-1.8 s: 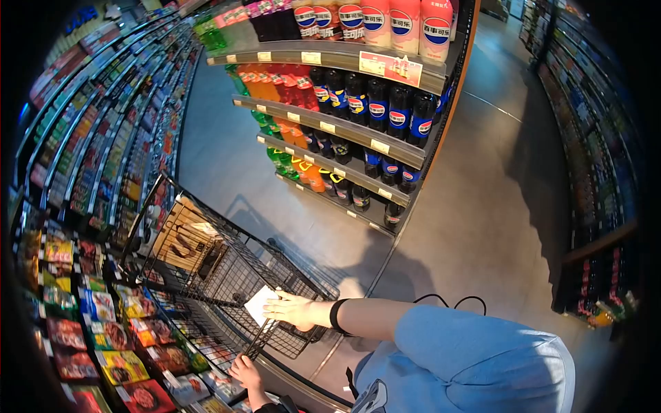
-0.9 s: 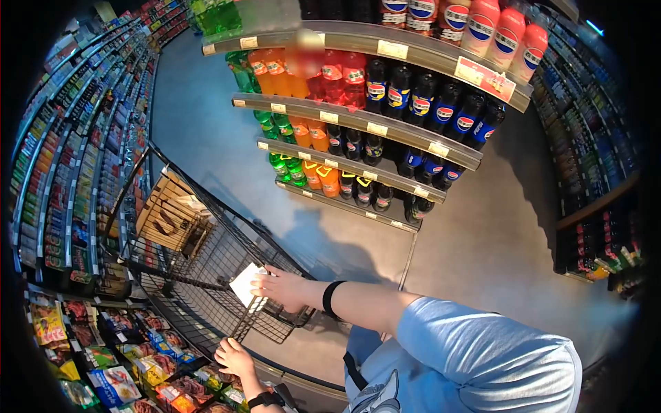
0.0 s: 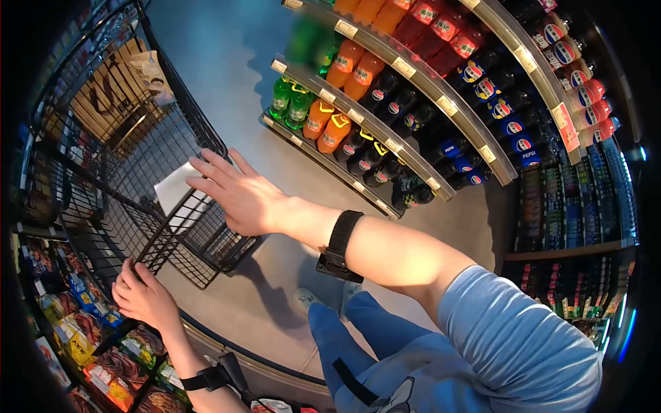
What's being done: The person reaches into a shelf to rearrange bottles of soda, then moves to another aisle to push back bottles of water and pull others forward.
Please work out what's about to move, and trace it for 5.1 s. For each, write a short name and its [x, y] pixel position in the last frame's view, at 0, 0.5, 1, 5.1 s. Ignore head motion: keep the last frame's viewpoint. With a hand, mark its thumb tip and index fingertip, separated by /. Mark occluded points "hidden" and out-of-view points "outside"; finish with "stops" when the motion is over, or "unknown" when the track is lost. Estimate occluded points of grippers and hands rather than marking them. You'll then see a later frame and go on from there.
black wire shopping cart: [139, 170] [160, 194] stops
left hand: [139, 265]/[128, 261] [142, 268]/[116, 261] [392, 240]/[390, 228] [436, 116]/[438, 111]
right hand: [233, 212]/[195, 182] [377, 248]/[365, 229] [437, 219]/[437, 199] unknown

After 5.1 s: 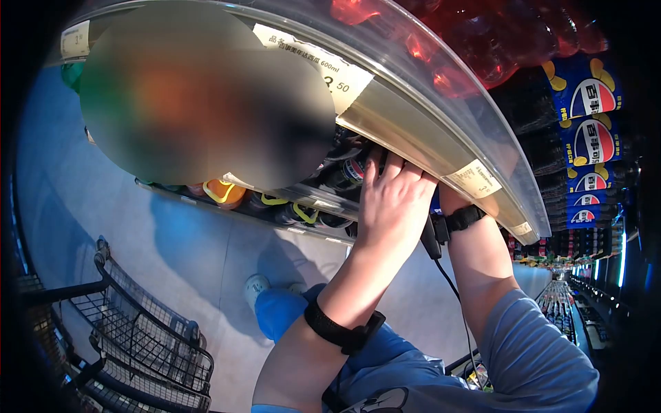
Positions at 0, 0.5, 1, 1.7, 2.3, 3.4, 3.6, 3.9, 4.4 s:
black-label Pepsi bottle: hidden hidden hidden [407, 205] [408, 205] [379, 194] [384, 192] stops
left hand: [427, 186]/[431, 167] [426, 188]/[432, 168] [403, 200]/[425, 168] [390, 231]/[424, 163] [352, 302]/[361, 266] [337, 330]/[340, 306] [337, 341]/[337, 319] [327, 379]/[322, 362] [330, 398]/[319, 378]

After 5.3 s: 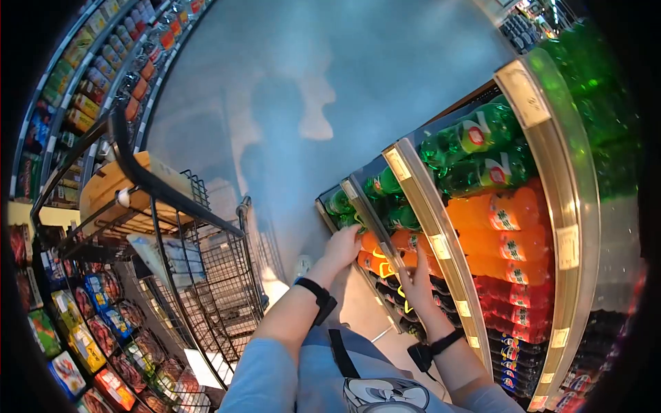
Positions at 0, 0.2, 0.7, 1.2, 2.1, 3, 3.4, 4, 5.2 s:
left hand: [359, 241]/[361, 227] [363, 210]/[364, 187] [382, 188]/[389, 153] [392, 193]/[396, 166] [385, 245]/[390, 227] [404, 263]/[406, 235] [416, 282]/[425, 258] [414, 279]/[420, 256] [369, 353]/[368, 343]
right hand: [402, 272]/[419, 248] [399, 245]/[419, 228] [411, 226]/[417, 227] [421, 224]/[415, 226] [411, 268]/[422, 266] [407, 273]/[412, 270] [417, 273]/[422, 263] [415, 277]/[419, 268] [418, 380]/[416, 373]

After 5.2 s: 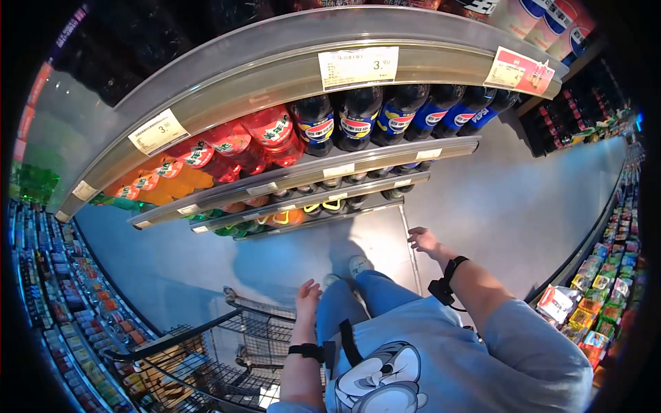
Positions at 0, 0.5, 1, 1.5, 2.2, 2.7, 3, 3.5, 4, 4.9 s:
left hand: [318, 287]/[314, 279] [305, 309]/[303, 301] [283, 335]/[282, 326] [292, 338]/[289, 327] [317, 367]/[312, 356] [350, 384]/[341, 375] [358, 388]/[351, 379] [374, 379]/[365, 371] [378, 370]/[367, 361] [340, 294]/[333, 279]
right hand: [411, 238]/[409, 232] [410, 260]/[407, 255] [417, 282]/[414, 273] [445, 297]/[442, 290] [470, 292]/[465, 286] [482, 303]/[477, 300] [481, 306]/[476, 300] [487, 312]/[482, 307] [482, 307]/[477, 303] [486, 254]/[480, 247]

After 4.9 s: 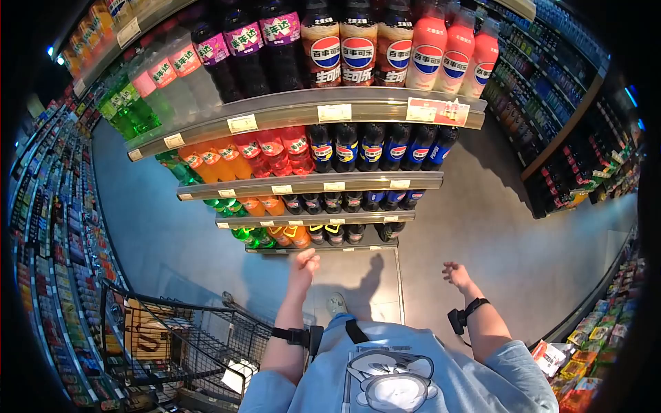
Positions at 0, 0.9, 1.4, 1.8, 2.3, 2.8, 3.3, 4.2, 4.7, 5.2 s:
black wire shopping cart: [191, 351] [191, 351] [191, 351] [191, 351] [191, 351] [191, 351] [197, 350] [204, 349] [227, 319] [240, 330]
left hand: [316, 258]/[314, 250] [306, 132]/[303, 110] [382, 119]/[385, 87] [426, 130]/[432, 101] [427, 131]/[434, 100] [370, 201]/[371, 179] [249, 365]/[224, 360] [246, 381]/[246, 383] [282, 378]/[266, 373] [314, 398]/[299, 395]
right hand: [448, 269]/[445, 266] [421, 139]/[414, 124] [473, 72]/[498, 65] [468, 85]/[487, 73] [469, 88]/[487, 72] [492, 125]/[505, 108] [433, 224]/[426, 224] [428, 356]/[423, 353] [501, 370]/[498, 365] [542, 368]/[540, 365]

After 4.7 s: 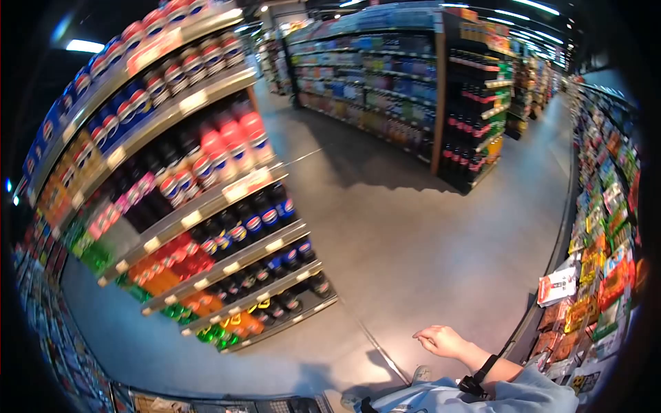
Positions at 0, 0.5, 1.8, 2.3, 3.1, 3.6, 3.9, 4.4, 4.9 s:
black wire shopping cart: [217, 405] outside hidden hidden [471, 165] [496, 127] [499, 122] [493, 111] [470, 92]
left hand: [235, 411]/outside outside unknown
right hand: [422, 340]/[417, 337] [511, 307]/[506, 307] unknown

